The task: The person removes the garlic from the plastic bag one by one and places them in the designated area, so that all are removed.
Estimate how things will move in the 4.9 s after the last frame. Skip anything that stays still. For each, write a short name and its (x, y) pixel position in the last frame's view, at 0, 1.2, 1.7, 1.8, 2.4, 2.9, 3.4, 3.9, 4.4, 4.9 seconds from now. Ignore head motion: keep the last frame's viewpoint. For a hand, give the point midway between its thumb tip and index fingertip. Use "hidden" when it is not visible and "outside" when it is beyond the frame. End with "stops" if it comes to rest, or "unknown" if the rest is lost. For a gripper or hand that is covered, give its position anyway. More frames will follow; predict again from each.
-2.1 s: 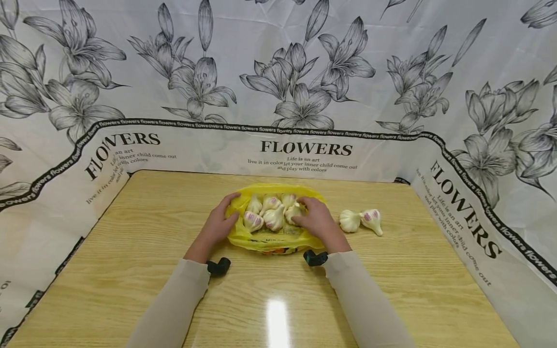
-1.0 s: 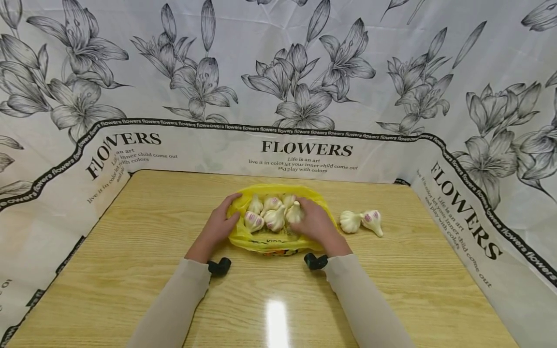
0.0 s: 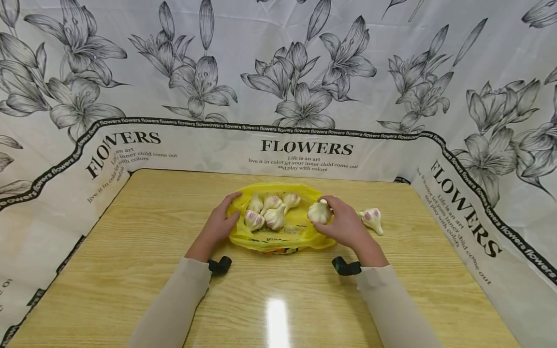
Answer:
white garlic bulb: (319, 213) (347, 226) (353, 231) (353, 232) (352, 237) stops
right hand: (324, 213) (351, 225) (357, 231) (358, 232) (360, 235) (360, 234) (361, 226) (350, 214) (334, 210) (321, 209)

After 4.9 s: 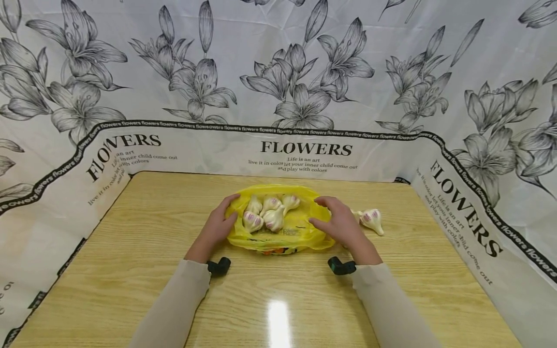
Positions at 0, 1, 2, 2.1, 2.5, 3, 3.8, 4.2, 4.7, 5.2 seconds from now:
white garlic bulb with long stem: (273, 220) (273, 220) (272, 218) (272, 218) (273, 219) (274, 220) (282, 220) (288, 218) (297, 219) (310, 218)
right hand: (320, 210) (298, 211) (283, 217) (283, 217) (281, 217) (283, 217) (292, 216) (296, 216) (305, 217) (317, 217)

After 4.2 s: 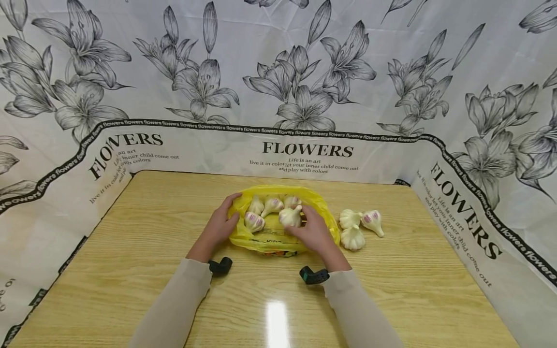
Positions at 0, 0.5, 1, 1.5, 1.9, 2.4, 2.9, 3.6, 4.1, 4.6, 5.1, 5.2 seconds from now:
white garlic bulb with long stem: (289, 218) (298, 219) (312, 218) (326, 217) (340, 217) (360, 217) (373, 221) (381, 229) (379, 236) stops
right hand: (297, 216) (306, 217) (319, 217) (332, 217) (347, 217) (366, 215) (379, 218) (386, 227) (384, 235) stops

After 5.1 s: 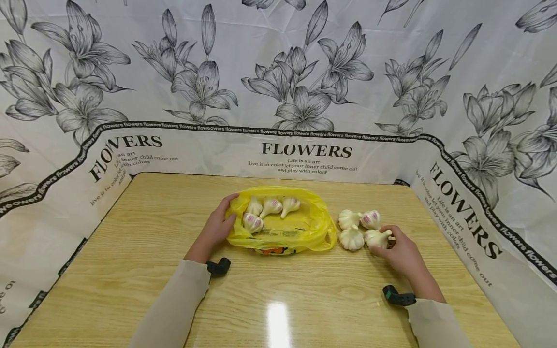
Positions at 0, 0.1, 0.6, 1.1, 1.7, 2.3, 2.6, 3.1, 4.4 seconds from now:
right hand: (382, 238) (382, 238) (386, 228) (385, 222) (364, 219) (336, 217) (323, 218) (305, 216) (274, 220)

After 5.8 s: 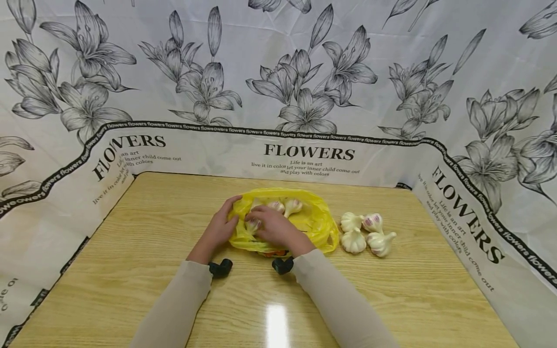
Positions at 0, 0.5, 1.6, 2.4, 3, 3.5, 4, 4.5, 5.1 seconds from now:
purple-streaked garlic bulb: (253, 225) (254, 226) (266, 225) (280, 214) (293, 215) (299, 224) (315, 230) (327, 237) (338, 240)
right hand: (259, 226) (259, 226) (273, 224) (279, 219) (290, 216) (301, 219) (319, 225) (331, 231) (340, 236)

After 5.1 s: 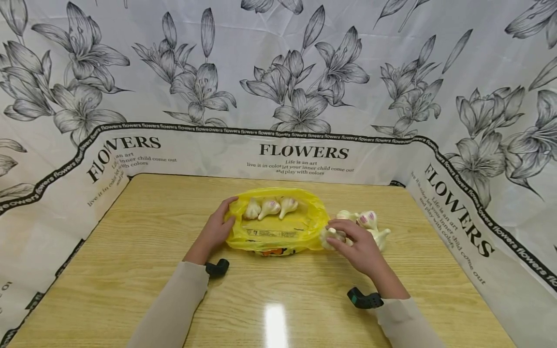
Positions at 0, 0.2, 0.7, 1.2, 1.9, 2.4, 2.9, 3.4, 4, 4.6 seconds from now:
purple-streaked garlic bulb: (332, 238) (337, 240) (346, 249) (355, 255) (354, 261) stops
right hand: (335, 233) (339, 237) (352, 241) (361, 248) (360, 255) (362, 253) (366, 250) (367, 241) (350, 235) (323, 228)

